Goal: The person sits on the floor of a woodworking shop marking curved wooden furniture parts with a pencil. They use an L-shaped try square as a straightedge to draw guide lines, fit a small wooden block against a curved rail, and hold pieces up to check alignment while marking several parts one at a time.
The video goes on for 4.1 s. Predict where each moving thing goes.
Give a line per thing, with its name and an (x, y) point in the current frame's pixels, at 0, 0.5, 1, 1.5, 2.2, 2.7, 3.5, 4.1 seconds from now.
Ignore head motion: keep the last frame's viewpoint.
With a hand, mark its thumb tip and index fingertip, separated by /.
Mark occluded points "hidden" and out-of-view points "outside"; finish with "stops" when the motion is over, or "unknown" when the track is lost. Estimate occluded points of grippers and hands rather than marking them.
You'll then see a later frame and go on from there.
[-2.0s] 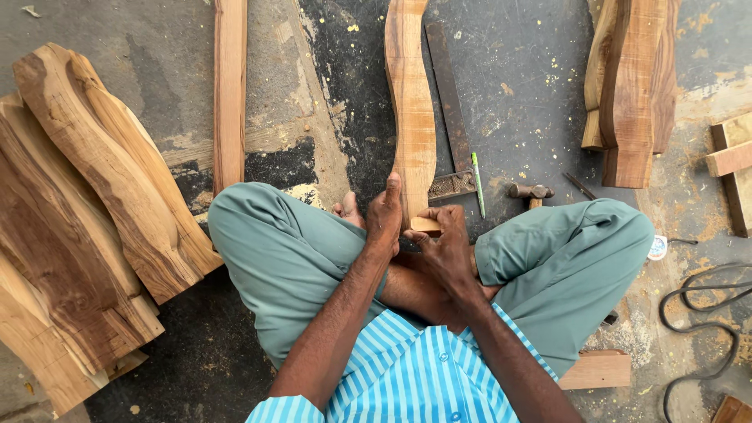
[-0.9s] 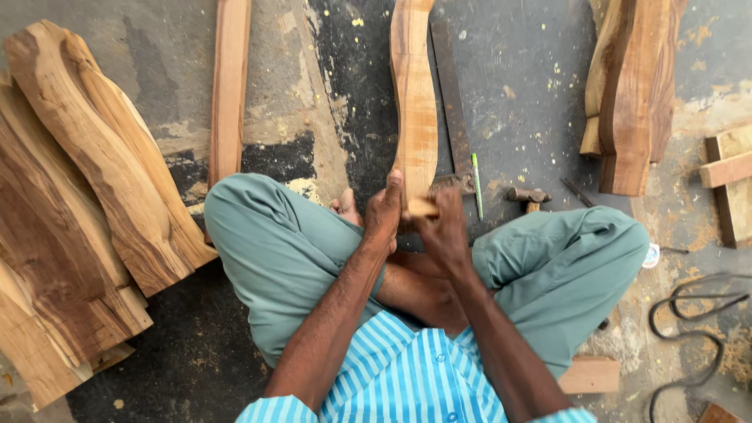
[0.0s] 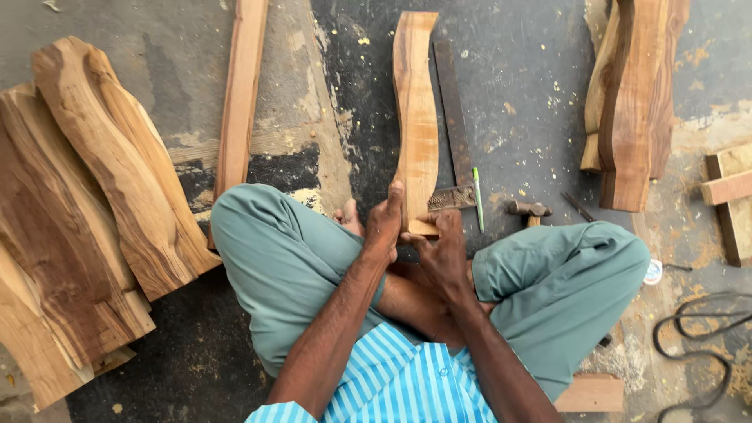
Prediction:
curved wooden rail: (417, 122) (415, 118) (418, 112) (448, 155) (437, 131) (408, 77) (381, 156) (381, 156)
small wooden marking block: (423, 228) (491, 212) (476, 219) (494, 234) (472, 222) (500, 210) (575, 158) (575, 158)
long straight wooden plank: (241, 100) (241, 100) (241, 100) (241, 100) (241, 100) (241, 100) (241, 100) (238, 11)
green pencil: (478, 199) (478, 199) (478, 199) (478, 199) (478, 199) (478, 199) (478, 199) (497, 172)
left hand: (397, 179)/(410, 197) (395, 180)/(405, 199) (393, 183)/(403, 203) (431, 231)/(422, 242) (447, 144)/(391, 112) (379, 134)/(364, 82) (319, 137)/(289, 113) (256, 80)/(211, 52)
right hand: (402, 218)/(422, 201) (500, 190)/(491, 193) (471, 197)/(465, 203) (463, 218)/(460, 203) (447, 191)/(447, 185) (468, 192)/(486, 195) (495, 191)/(498, 196) (493, 184)/(506, 174)

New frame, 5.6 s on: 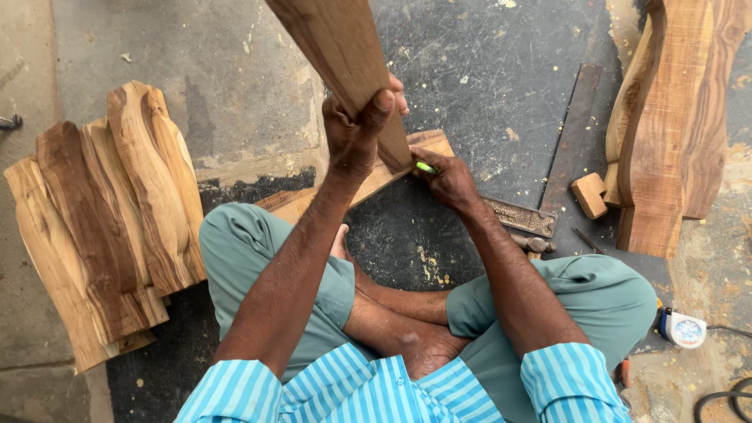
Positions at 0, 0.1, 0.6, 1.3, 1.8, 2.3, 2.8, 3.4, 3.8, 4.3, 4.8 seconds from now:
long straight wooden plank: (347, 59) (371, 71) (410, 79) (409, 75) (411, 78) (287, 66) (375, 131) (406, 114) (404, 122) (400, 134) (398, 139)
green pencil: (424, 167) (425, 164) (418, 164) (418, 164) (420, 162) (512, 169) (464, 163) (441, 160) (443, 159) (446, 159) (438, 156)
left hand: (390, 99)/(398, 91) (406, 113)/(409, 106) (419, 124)/(416, 115) (417, 131)/(417, 117) (417, 128)/(416, 116) (399, 133)/(398, 113) (406, 145)/(404, 125) (403, 136)/(394, 154) (397, 146)/(398, 166) (394, 156)/(394, 171) (387, 158)/(393, 173)
right hand: (410, 166)/(404, 147) (411, 164)/(406, 146) (408, 165)/(404, 149) (410, 163)/(405, 149) (409, 165)/(405, 151) (528, 159)/(494, 168) (449, 182)/(450, 170) (430, 183)/(432, 171) (431, 183)/(433, 171) (434, 182)/(435, 171) (429, 180)/(429, 169)

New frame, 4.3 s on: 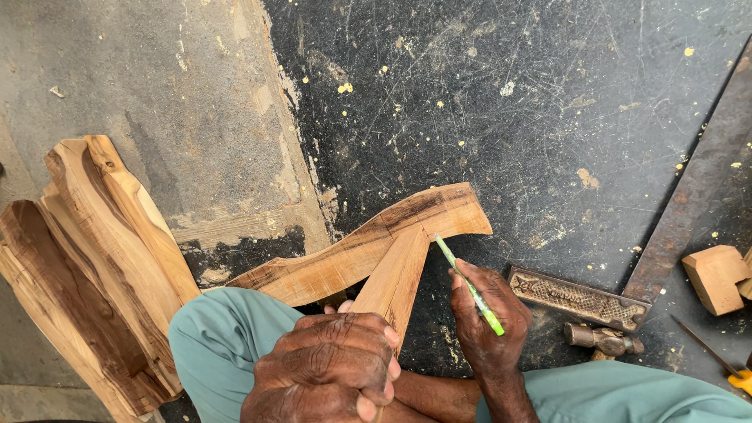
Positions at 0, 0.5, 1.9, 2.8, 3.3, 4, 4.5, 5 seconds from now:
long straight wooden plank: (380, 308) (379, 307) outside (391, 380) (372, 377) (372, 378) (366, 384) (360, 395)
green pencil: (469, 284) (455, 276) (482, 302) (411, 344) (408, 344) (416, 334) stops
left hand: (365, 386)/(373, 373) (356, 377)/(376, 360) outside/(364, 384) outside/(420, 349) outside/(419, 361) outside/(415, 363) outside/(414, 371) outside/(401, 375)
right hand: (455, 279)/(457, 261) (447, 276)/(448, 257) (475, 296)/(472, 280) (387, 322)/(395, 319) (380, 317)/(389, 313) (385, 309)/(401, 312) (378, 314)/(394, 313) (384, 310)/(396, 311)

